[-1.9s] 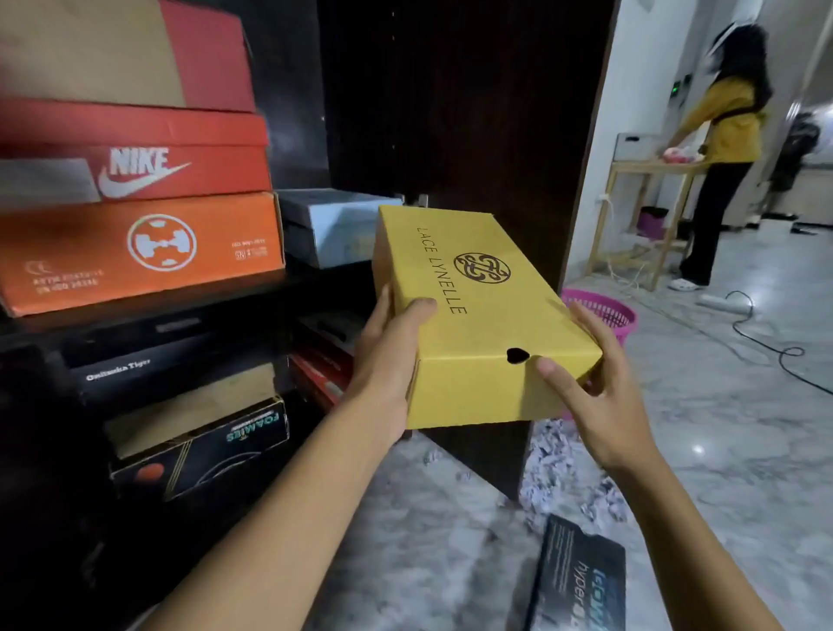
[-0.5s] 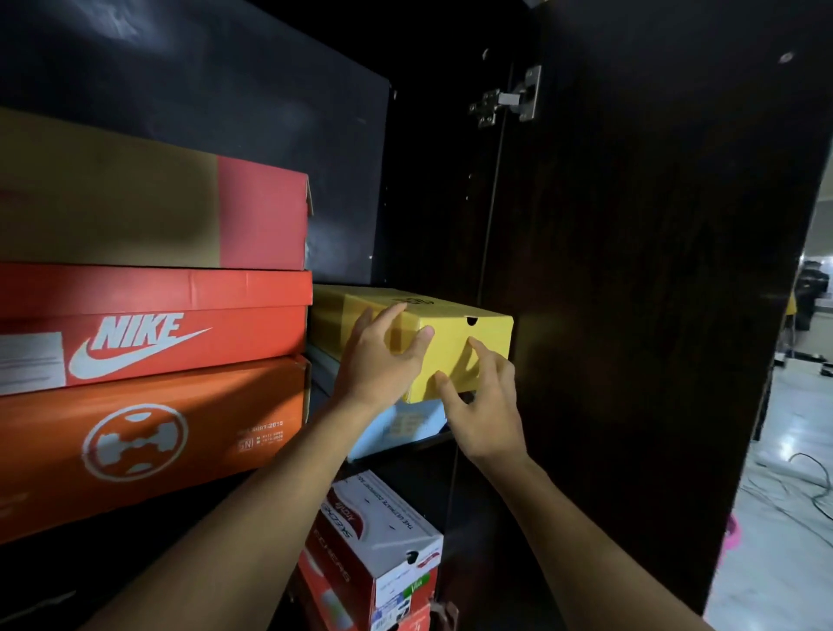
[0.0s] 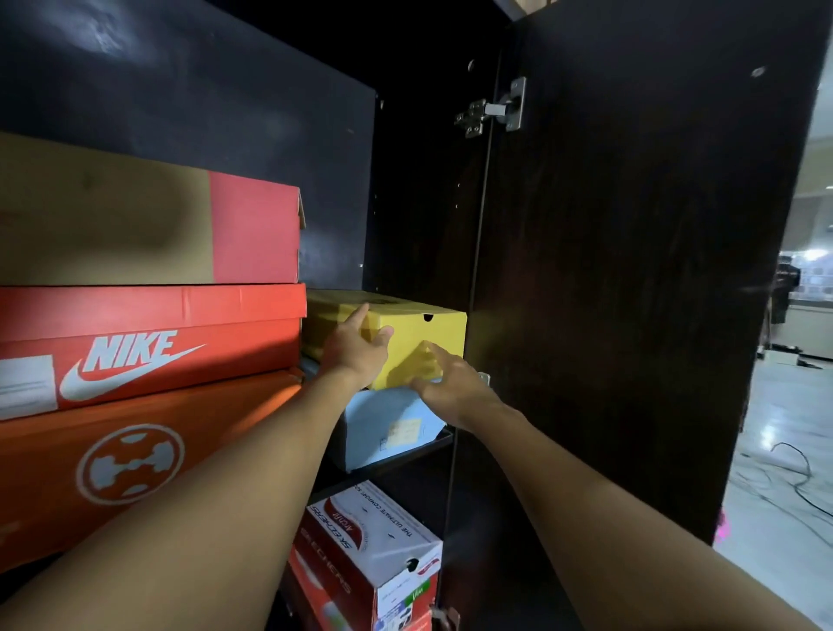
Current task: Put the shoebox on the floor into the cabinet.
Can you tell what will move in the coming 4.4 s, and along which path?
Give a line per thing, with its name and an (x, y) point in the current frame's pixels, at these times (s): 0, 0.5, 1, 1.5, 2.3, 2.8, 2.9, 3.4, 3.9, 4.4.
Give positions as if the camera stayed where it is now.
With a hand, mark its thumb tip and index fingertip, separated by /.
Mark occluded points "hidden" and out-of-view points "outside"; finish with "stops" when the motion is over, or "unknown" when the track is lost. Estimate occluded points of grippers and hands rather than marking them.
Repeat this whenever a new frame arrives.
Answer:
black Skechers shoebox: outside outside outside outside outside outside outside outside (581, 330) (487, 268)
left hand: (388, 325)/(365, 300) (545, 573)/(547, 561) outside outside outside outside outside outside/(598, 594) (628, 288)/(513, 285) (527, 219)/(457, 260)
right hand: (410, 374)/(429, 336) (628, 630)/(623, 580) outside outside outside outside outside outside (704, 335)/(726, 331) (551, 263)/(570, 246)

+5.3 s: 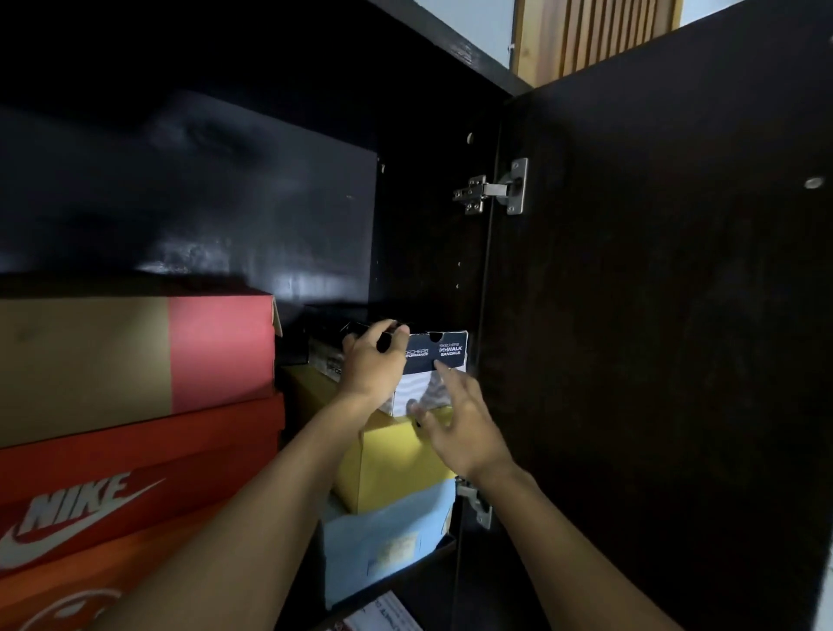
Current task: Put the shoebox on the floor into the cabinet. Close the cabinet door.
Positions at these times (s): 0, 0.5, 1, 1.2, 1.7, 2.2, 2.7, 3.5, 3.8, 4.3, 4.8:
black Skechers shoebox: (401, 364) (399, 367) (477, 414) (477, 414) hidden hidden hidden hidden hidden hidden hidden
dark wooden cabinet door: (657, 351) (657, 351) (663, 483) (683, 531) (502, 507) (398, 409) (392, 392) (419, 449) stops
left hand: (403, 324)/(395, 322) (440, 325)/(420, 317) (796, 414)/(735, 354) outside/(815, 328) (440, 401)/(397, 280) (268, 351)/(247, 284) (263, 345)/(244, 285) unknown
right hand: (413, 404)/(436, 358) (482, 408)/(498, 366) (798, 473)/(813, 426) (798, 530)/(803, 445) (400, 624)/(439, 493) (241, 483)/(296, 386) (238, 474)/(287, 391) unknown

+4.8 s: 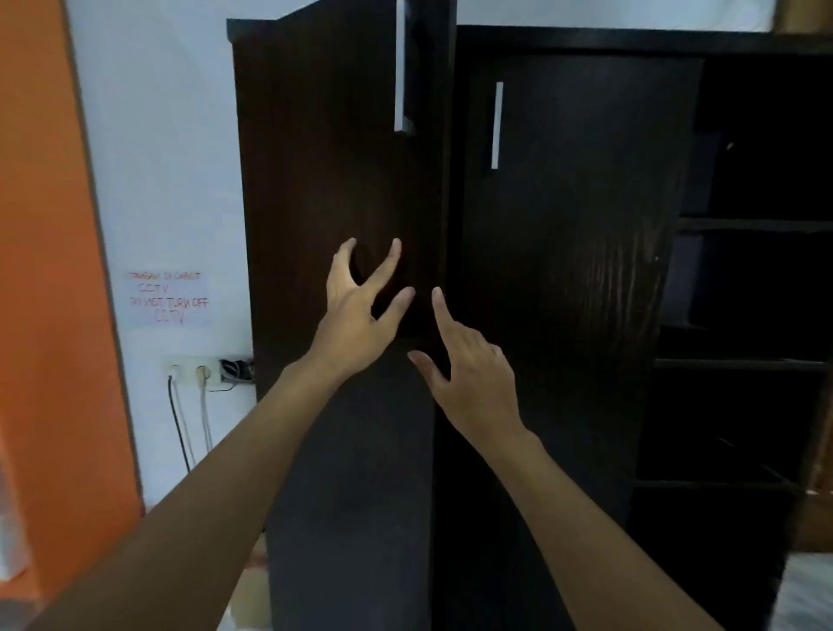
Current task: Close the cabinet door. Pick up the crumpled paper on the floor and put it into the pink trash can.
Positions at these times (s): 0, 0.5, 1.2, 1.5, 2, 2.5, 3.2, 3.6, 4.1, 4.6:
dark wooden cabinet door: (351, 332) (350, 314) (355, 341) (355, 341) hidden hidden hidden hidden hidden hidden
left hand: (408, 292)/(400, 240) (417, 302)/(405, 253) (522, 403)/(519, 381) (666, 529)/(667, 506) outside outside outside outside outside outside
right hand: (411, 354)/(445, 286) (438, 333)/(454, 285) (550, 420)/(564, 394) (720, 570)/(739, 544) outside outside outside outside outside outside

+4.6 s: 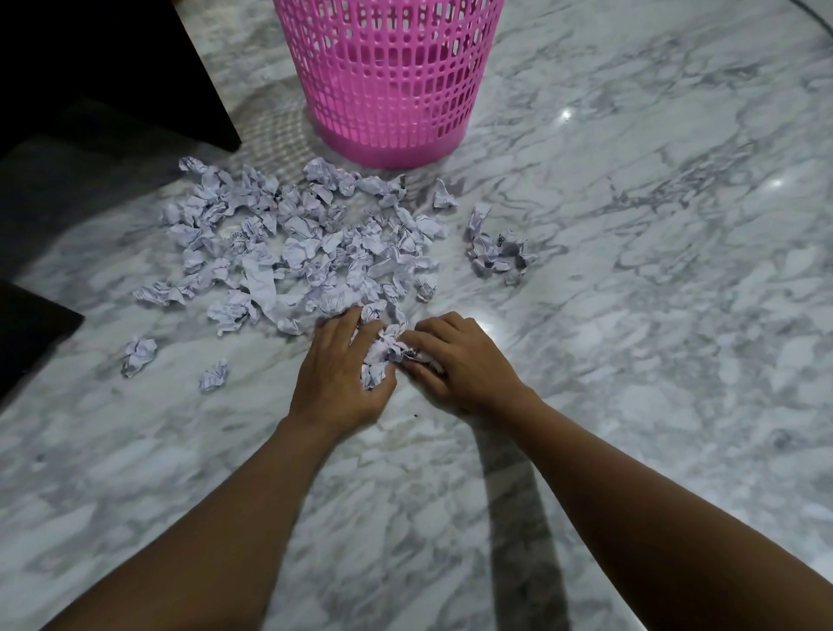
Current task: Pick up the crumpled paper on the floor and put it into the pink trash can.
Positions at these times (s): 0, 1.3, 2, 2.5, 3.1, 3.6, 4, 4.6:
bunch of crumpled white paper: (388, 355) (431, 291) (436, 252) (428, 271) (426, 243) (413, 256) (413, 269) (400, 266)
left hand: (389, 368)/(377, 324) (378, 300)/(374, 292) (406, 268)/(401, 229) (458, 294)/(417, 241) (419, 264)/(409, 236) (422, 265)/(410, 243) (404, 275)/(395, 243) (401, 253)/(396, 235)
right hand: (402, 358)/(403, 335) (489, 277)/(478, 289) (469, 233)/(474, 217) (447, 251)/(450, 232) (447, 186)/(446, 180) (422, 215)/(421, 200) (428, 276)/(406, 207) (409, 255)/(400, 241)

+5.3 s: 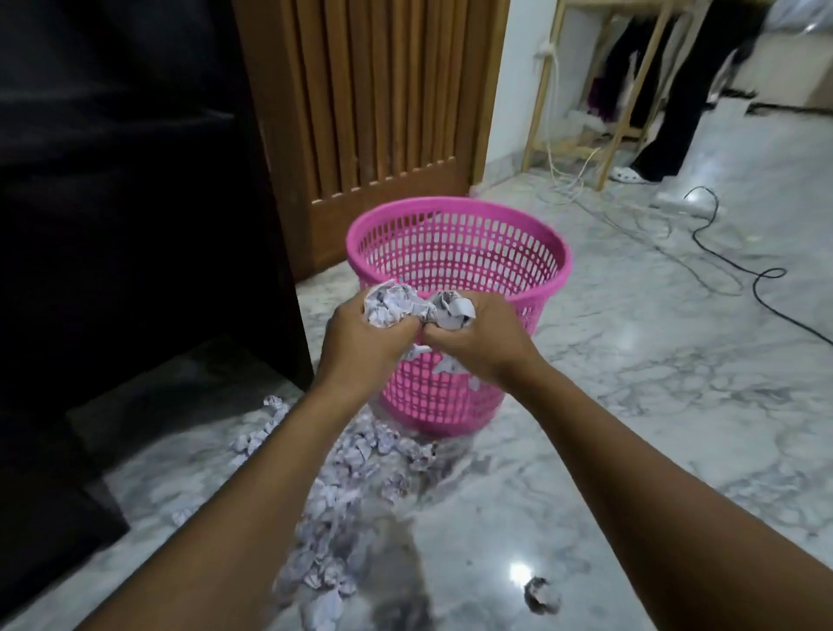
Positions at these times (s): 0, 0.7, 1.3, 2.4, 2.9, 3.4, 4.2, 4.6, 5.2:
bunch of crumpled white paper: (416, 310) (453, 211) (431, 375) stops
bunch of crumpled white paper: (325, 533) (325, 533) (325, 533) (325, 533) (325, 533) (281, 557) (265, 559) (251, 564) (240, 573)
left hand: (414, 317)/(413, 303) (459, 201)/(440, 204) (431, 279)/(418, 291) (436, 605)/(404, 545) outside/(381, 622) (270, 615)/(250, 582) (160, 609)/(183, 596) (158, 569)/(161, 519) (211, 555)/(225, 530)
right hand: (417, 330)/(423, 329) (468, 199)/(474, 206) (454, 255)/(463, 247) (525, 579)/(521, 583) (482, 553)/(469, 535) (298, 625)/(344, 530) (344, 574)/(345, 545) (287, 576)/(296, 550) (220, 630)/(256, 545)

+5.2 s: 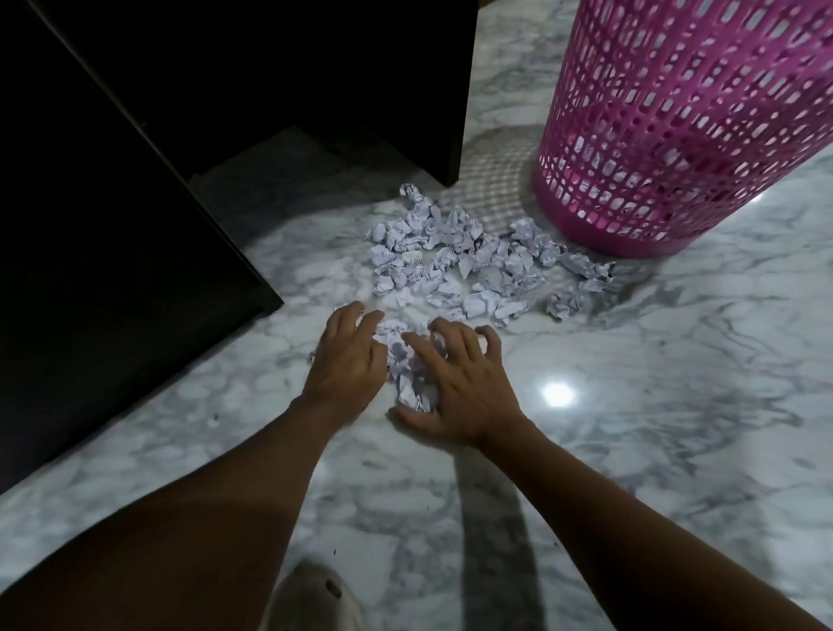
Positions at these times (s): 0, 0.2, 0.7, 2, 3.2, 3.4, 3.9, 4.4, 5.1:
bunch of crumpled white paper: (404, 362) (406, 357) (404, 349) (444, 279) (448, 282) (458, 263) (524, 30) outside (736, 111)
left hand: (375, 341)/(375, 320) (388, 350)/(380, 329) (395, 355)/(389, 339) (419, 266)/(429, 254) (438, 281)/(428, 268) (448, 265)/(435, 264) (496, 89)/(479, 98) outside outside
right hand: (393, 406)/(413, 339) (399, 405)/(406, 324) (423, 364)/(424, 342) (432, 319)/(441, 251) (458, 301)/(456, 275) (472, 278)/(470, 274) (533, 54)/(542, 59) outside outside

